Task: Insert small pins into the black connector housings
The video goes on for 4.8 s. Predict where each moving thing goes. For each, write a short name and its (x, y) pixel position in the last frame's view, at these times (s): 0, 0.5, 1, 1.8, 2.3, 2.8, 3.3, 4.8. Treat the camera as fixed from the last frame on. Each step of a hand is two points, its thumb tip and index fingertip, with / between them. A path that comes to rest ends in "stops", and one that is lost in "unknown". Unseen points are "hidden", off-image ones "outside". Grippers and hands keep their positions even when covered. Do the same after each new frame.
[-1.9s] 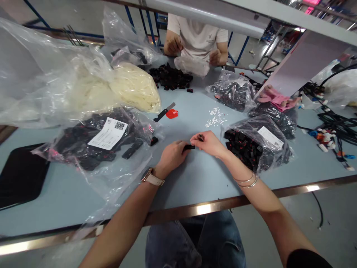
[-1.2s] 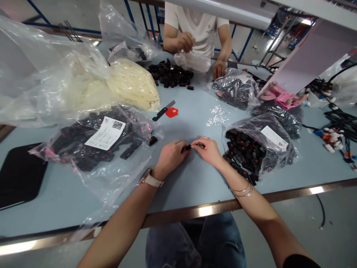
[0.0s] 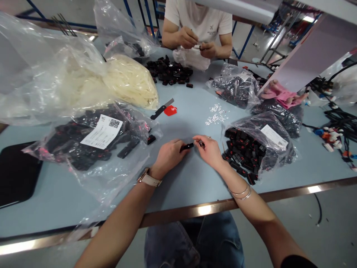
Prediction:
small metal snips: (201, 144) (200, 146) (200, 145) (198, 150) (211, 144) (201, 147) stops
right hand: (196, 143)/(191, 139) (195, 145)/(189, 144) (192, 144)/(189, 144) (193, 149)/(188, 147) (203, 138)/(196, 135) (200, 140)/(196, 147) stops

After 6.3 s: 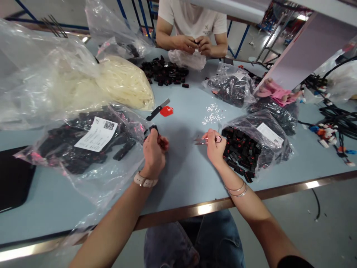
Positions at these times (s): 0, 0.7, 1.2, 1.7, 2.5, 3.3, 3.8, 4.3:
small metal snips: (207, 140) (218, 132) (219, 133) (196, 148) (207, 121) stops
left hand: (155, 128)/(159, 139) (163, 135)/(156, 134) (178, 137)/(175, 137) (187, 145)/(185, 142) (186, 150)/(186, 147) stops
right hand: (211, 130)/(202, 139) (221, 131)/(217, 128) (220, 134)/(218, 129) (187, 148)/(181, 140) (207, 122)/(209, 123) (210, 124)/(210, 123) (209, 123)/(209, 123) (206, 123)/(207, 124)

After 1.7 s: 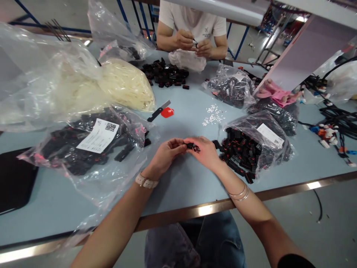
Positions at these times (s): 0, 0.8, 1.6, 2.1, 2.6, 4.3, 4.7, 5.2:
small metal snips: (196, 149) (207, 122) (208, 122) (205, 122) (207, 122) hidden (200, 133) (198, 137)
right hand: (187, 149)/(181, 141) (208, 123)/(209, 124) (210, 125)/(210, 124) (209, 124)/(209, 124) (206, 124)/(207, 125) unknown

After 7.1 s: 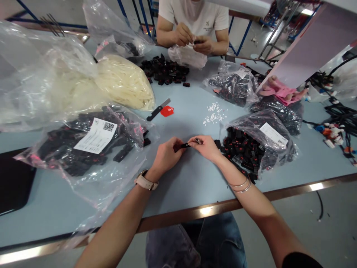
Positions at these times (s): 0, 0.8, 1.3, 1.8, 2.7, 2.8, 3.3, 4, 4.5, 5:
small metal snips: (199, 141) (195, 141) (194, 142) (206, 138) (199, 144) (199, 144) (197, 143) (198, 145) stops
right hand: (189, 143)/(186, 144) (188, 148)/(186, 147) (186, 148)/(186, 147) (210, 127)/(198, 133) (198, 135)/(191, 143) (197, 135)/(190, 144) (193, 134)/(189, 144) (199, 135)/(192, 144) stops

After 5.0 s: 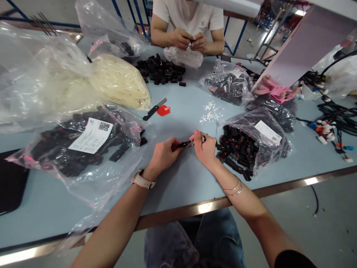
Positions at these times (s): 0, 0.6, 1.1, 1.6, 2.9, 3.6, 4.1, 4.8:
small metal snips: (196, 141) (195, 142) (199, 138) (204, 136) (199, 139) (202, 119) (201, 121) (194, 137)
black connector housing: (181, 144) (180, 145) (182, 143) (142, 134) hidden hidden hidden hidden
black connector housing: hidden hidden hidden hidden (189, 147) (186, 142) (186, 142) (183, 141)
left hand: (181, 148)/(180, 148) (181, 148)/(179, 148) (181, 147)/(179, 145) (144, 134)/(138, 137) (192, 151)/(190, 145) (185, 145)/(186, 142) (186, 145)/(187, 142) (181, 144)/(183, 142)
right hand: (194, 132)/(188, 141) (193, 132)/(188, 141) (202, 129)/(192, 137) (209, 125)/(198, 133) (188, 140)/(191, 140) (204, 119)/(201, 121) (202, 120)/(200, 123) (194, 138)/(190, 139)

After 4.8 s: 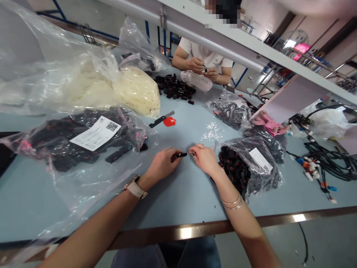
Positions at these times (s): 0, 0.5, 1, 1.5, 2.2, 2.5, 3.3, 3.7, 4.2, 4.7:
small metal snips: (193, 153) (193, 157) (190, 160) (189, 159) (196, 156) (195, 161) (191, 159) (187, 161) (186, 163) (199, 157)
right hand: (193, 153)/(188, 154) (188, 157)/(184, 156) (190, 163)/(184, 153) (188, 160)/(183, 151) (191, 156)/(188, 149) (190, 162)/(191, 163) (186, 158)/(183, 157) (189, 160)/(183, 160) (187, 161)/(182, 160) (202, 150)/(191, 154)

